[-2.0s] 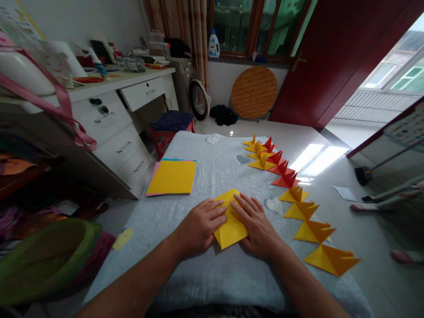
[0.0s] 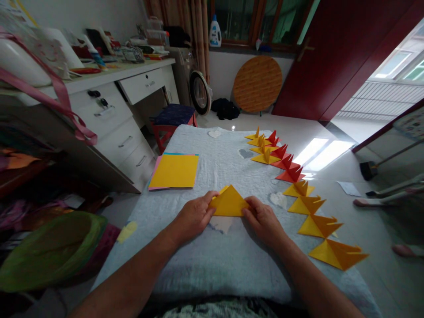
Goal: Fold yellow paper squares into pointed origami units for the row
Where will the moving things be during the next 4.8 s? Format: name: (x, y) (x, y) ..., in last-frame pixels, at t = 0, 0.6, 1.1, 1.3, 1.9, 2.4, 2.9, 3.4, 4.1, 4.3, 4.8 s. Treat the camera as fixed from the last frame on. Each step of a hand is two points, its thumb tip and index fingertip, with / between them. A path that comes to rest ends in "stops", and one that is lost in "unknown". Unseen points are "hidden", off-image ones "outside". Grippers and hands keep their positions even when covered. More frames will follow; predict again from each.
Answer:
left hand: (214, 208)/(220, 198) (211, 207)/(219, 201) (209, 205)/(219, 197) (209, 205)/(219, 197) (210, 204)/(219, 197) (209, 204)/(219, 197) (210, 204)/(218, 200) (219, 210)/(222, 208) (228, 250)/(225, 212) (213, 249)/(211, 213) (198, 235)/(196, 212)
right hand: (245, 210)/(244, 209) (243, 207)/(241, 210) (244, 205)/(240, 207) (244, 205)/(240, 206) (244, 204)/(240, 206) (243, 205)/(240, 206) (243, 205)/(240, 207) (240, 209)/(237, 212) (235, 220)/(228, 219) (234, 223)/(222, 213) (221, 225)/(206, 213)

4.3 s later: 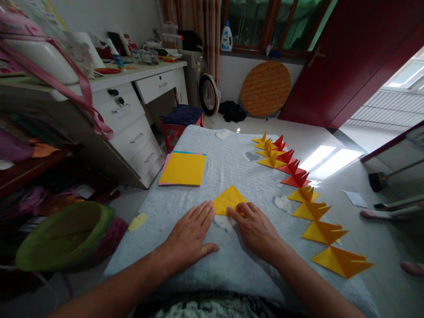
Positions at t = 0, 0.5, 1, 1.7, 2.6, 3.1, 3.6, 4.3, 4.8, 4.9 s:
yellow origami paper sheet: (230, 201) (232, 202) (231, 202) (232, 203) (231, 202) (230, 201) (233, 204) (230, 183) (229, 199) (228, 196)
left hand: (216, 246)/(216, 212) (203, 231)/(202, 209) (207, 233)/(205, 213) (204, 233)/(202, 216) (218, 209)/(217, 198) (208, 208)/(216, 198) (204, 208)/(213, 201) (206, 183)/(201, 186) (217, 202)/(210, 186) (216, 202)/(212, 186)
right hand: (238, 222)/(226, 212) (225, 224)/(212, 211) (243, 228)/(232, 214) (282, 234)/(266, 218) (242, 213)/(236, 204) (231, 235)/(228, 217) (265, 229)/(262, 222) (251, 208)/(249, 193) (249, 203)/(252, 184) (248, 202)/(248, 185)

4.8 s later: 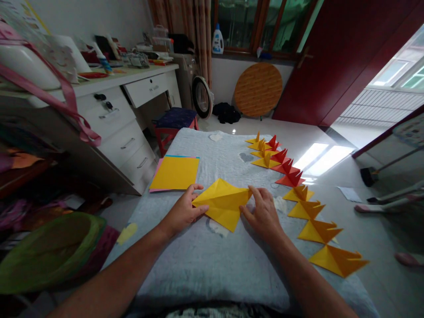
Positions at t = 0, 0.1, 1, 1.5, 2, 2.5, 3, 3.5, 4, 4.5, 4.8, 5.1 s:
yellow origami paper sheet: (223, 202) (223, 200) (221, 214) (217, 212) (221, 209) (221, 207) (222, 207) (224, 210) (224, 210) (223, 211) (220, 214) (219, 217)
left hand: (211, 206)/(204, 190) (210, 207)/(206, 191) (208, 219)/(211, 208) (209, 213)/(209, 204) (205, 210)/(205, 202) (203, 203)/(202, 195) (204, 205)/(205, 198) (207, 207)/(209, 198) (213, 213)/(219, 201) (216, 208)/(216, 209) (215, 208)/(215, 208) (218, 211)/(216, 214)
right hand: (244, 205)/(247, 186) (243, 205)/(242, 187) (235, 214)/(228, 209) (227, 217)/(222, 213) (238, 209)/(234, 194) (249, 210)/(240, 200) (248, 203)/(243, 205) (244, 204)/(241, 205) (240, 209)/(238, 206) (239, 208)/(236, 206) (233, 206)/(230, 198) (228, 208)/(224, 202)

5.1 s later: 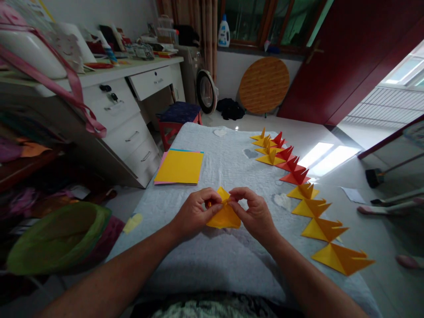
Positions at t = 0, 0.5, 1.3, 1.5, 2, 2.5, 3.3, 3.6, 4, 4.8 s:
yellow origami paper sheet: (224, 211) (225, 217) (221, 208) (220, 208) (222, 209) (222, 209) (224, 209) (225, 205) (223, 202) (223, 202)
left hand: (223, 205)/(220, 208) (228, 210)/(225, 214) (223, 203)/(223, 203) (220, 197)/(222, 196) (216, 208)/(217, 203) (218, 217)/(215, 219) (217, 222)/(217, 219) (217, 216)/(217, 219) (215, 210)/(217, 211) (217, 241)/(216, 208)
right hand: (232, 202)/(229, 196) (231, 202)/(229, 197) (225, 210)/(225, 208) (226, 208)/(226, 208) (228, 207)/(229, 203) (227, 207)/(227, 211) (238, 201)/(237, 192) (245, 197)/(238, 192) (233, 209)/(228, 211) (233, 221)/(228, 224)

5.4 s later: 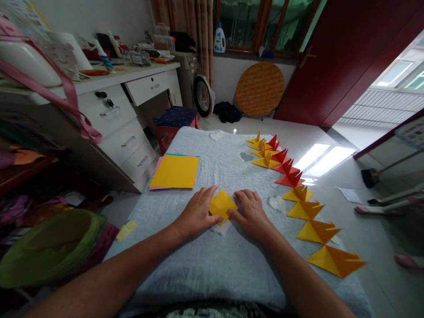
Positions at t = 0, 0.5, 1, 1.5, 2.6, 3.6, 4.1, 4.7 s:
yellow origami paper sheet: (223, 205) (225, 199) (223, 200) (219, 195) (222, 194) (220, 195) stops
left hand: (220, 215)/(220, 188) (223, 210)/(224, 194) (227, 211)/(226, 209) (223, 207)/(222, 202) (218, 207)/(218, 192) (219, 206)/(223, 205) (215, 203)/(214, 190) (216, 206)/(213, 183)
right hand: (230, 209)/(232, 198) (234, 205)/(233, 208) (226, 209)/(225, 208) (234, 201)/(236, 190) (234, 203)/(235, 193) (232, 207)/(228, 199) (235, 201)/(235, 200) (233, 203)/(230, 196)

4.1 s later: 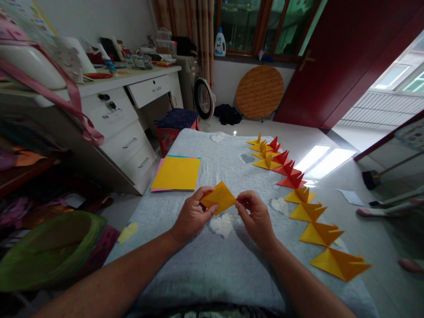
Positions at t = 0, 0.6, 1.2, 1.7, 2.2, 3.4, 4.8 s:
left hand: (217, 205)/(216, 191) (218, 208)/(216, 185) (219, 209)/(223, 205) (220, 212)/(223, 201) (218, 214)/(224, 211) (217, 211)/(220, 195) (217, 210)/(225, 206)
right hand: (237, 203)/(238, 202) (235, 205)/(233, 198) (235, 207)/(230, 196) (237, 205)/(232, 205) (234, 208)/(229, 210) (236, 206)/(233, 208) (237, 203)/(233, 202)

